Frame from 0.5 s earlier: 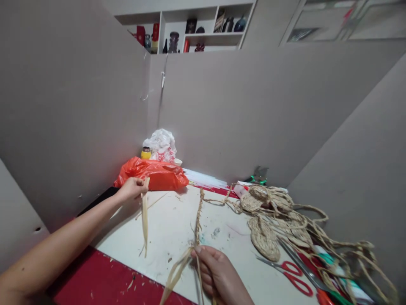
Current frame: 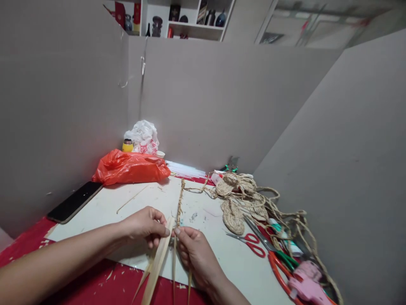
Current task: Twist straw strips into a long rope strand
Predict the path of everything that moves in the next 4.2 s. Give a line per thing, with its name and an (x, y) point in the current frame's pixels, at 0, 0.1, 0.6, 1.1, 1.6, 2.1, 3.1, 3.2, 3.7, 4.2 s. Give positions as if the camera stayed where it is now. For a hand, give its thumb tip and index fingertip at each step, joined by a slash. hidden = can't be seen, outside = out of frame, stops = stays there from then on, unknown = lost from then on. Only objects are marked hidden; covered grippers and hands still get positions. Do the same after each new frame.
flat straw strip: (158, 261) (160, 261) (163, 269) (165, 267) (158, 264) (131, 187) (103, 191) stops
left hand: (171, 234)/(166, 231) (171, 231)/(166, 231) (172, 237)/(170, 235) (175, 233)/(169, 232) (173, 215)/(167, 216) (94, 129)/(91, 130) (181, 224)/(175, 226) (180, 224)/(175, 225) (177, 232)/(173, 231) (177, 232)/(173, 233)
right hand: (175, 226)/(175, 238) (175, 226)/(177, 240) (172, 230)/(177, 244) (172, 229)/(175, 241) (171, 232)/(174, 241) (172, 234)/(174, 245) (172, 231)/(170, 237) (172, 231)/(170, 237) (175, 229)/(176, 241) (175, 228)/(177, 241)

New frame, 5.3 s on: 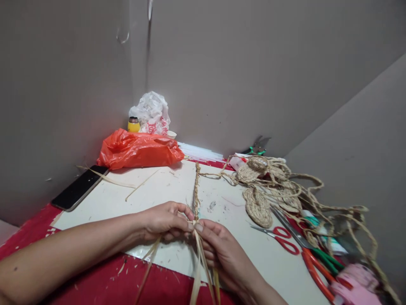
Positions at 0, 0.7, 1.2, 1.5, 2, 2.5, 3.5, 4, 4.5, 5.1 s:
left hand: (197, 229)/(194, 220) (196, 225)/(189, 233) (194, 228)/(190, 240) (195, 231)/(190, 243) (203, 231)/(197, 239) (201, 235)/(196, 244) (197, 244)/(197, 248) (191, 233)/(191, 245) (195, 236)/(190, 245) (198, 236)/(191, 244)
right hand: (195, 222)/(198, 235) (193, 228)/(187, 236) (195, 227)/(194, 244) (189, 234)/(187, 253) (204, 241)/(210, 263) (195, 227)/(200, 250) (192, 231)/(195, 243) (192, 233)/(192, 245) (194, 237)/(192, 250) (186, 244)/(193, 268)

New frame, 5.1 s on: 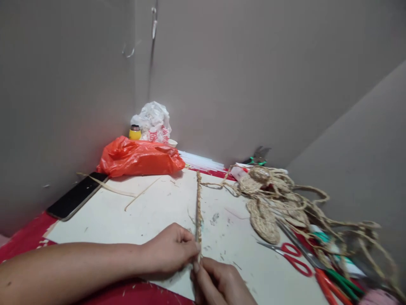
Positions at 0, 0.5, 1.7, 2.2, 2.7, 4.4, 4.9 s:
left hand: (201, 252)/(193, 262) (204, 254)/(195, 259) (186, 288)/(186, 281) (200, 242)/(199, 246) (193, 250)/(191, 267) (201, 261)/(198, 263) (202, 260)/(199, 268)
right hand: (187, 262)/(195, 291) (212, 240)/(204, 239) (192, 249)/(205, 273) unknown

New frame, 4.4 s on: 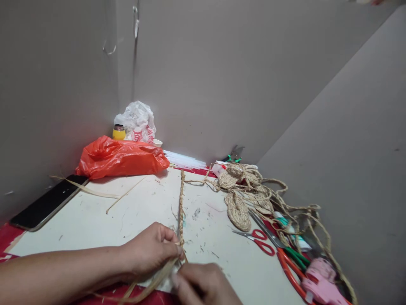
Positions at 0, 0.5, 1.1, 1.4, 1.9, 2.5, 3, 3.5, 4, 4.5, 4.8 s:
braided straw rope: (181, 212) (182, 211) (179, 212) (179, 211) (179, 213) (175, 212) (166, 201) (171, 216) (176, 213) (181, 211) (182, 211)
flat straw strip: (84, 188) (84, 188) (84, 188) (84, 188) (84, 188) (84, 188) (76, 198) (79, 203) (208, 267) (204, 271) (201, 273)
left hand: (183, 254)/(180, 257) (184, 253)/(181, 262) (170, 291)/(171, 286) (185, 252)/(182, 262) (179, 251)/(178, 269) (182, 248)/(179, 255) (180, 226)/(187, 228) (186, 268)/(186, 273) (183, 247)/(173, 258) (186, 242)/(178, 253) (189, 242)/(179, 254)

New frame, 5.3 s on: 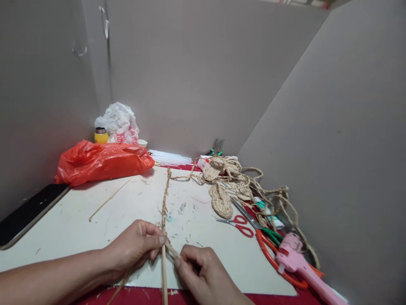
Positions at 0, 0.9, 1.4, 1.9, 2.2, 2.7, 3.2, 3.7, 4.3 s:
flat straw strip: (178, 261) (181, 276) (178, 284) outside outside (137, 304) (134, 287) (134, 281) hidden
left hand: (169, 237)/(163, 247) (169, 242)/(161, 251) (169, 242)/(165, 249) (167, 244)/(162, 253) (164, 238)/(161, 237) (164, 247)/(162, 241) (163, 247)/(161, 239) (161, 244)/(165, 245) (164, 263)/(171, 258)
right hand: (177, 259)/(188, 277) (171, 251)/(164, 261) (166, 253)/(165, 270) (156, 245)/(154, 261) (151, 242)/(146, 257) (165, 237)/(164, 242) (161, 242)/(167, 262) (159, 242)/(160, 259) (160, 243)/(164, 261)

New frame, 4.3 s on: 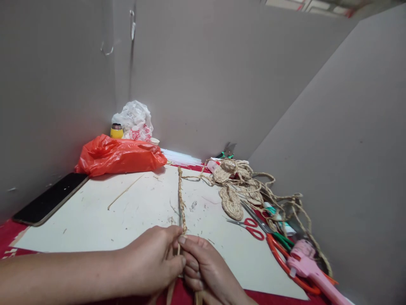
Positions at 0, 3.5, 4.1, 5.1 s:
left hand: (183, 252)/(188, 249) (180, 260)/(187, 271) (182, 256)/(186, 259) (182, 253)/(178, 263)

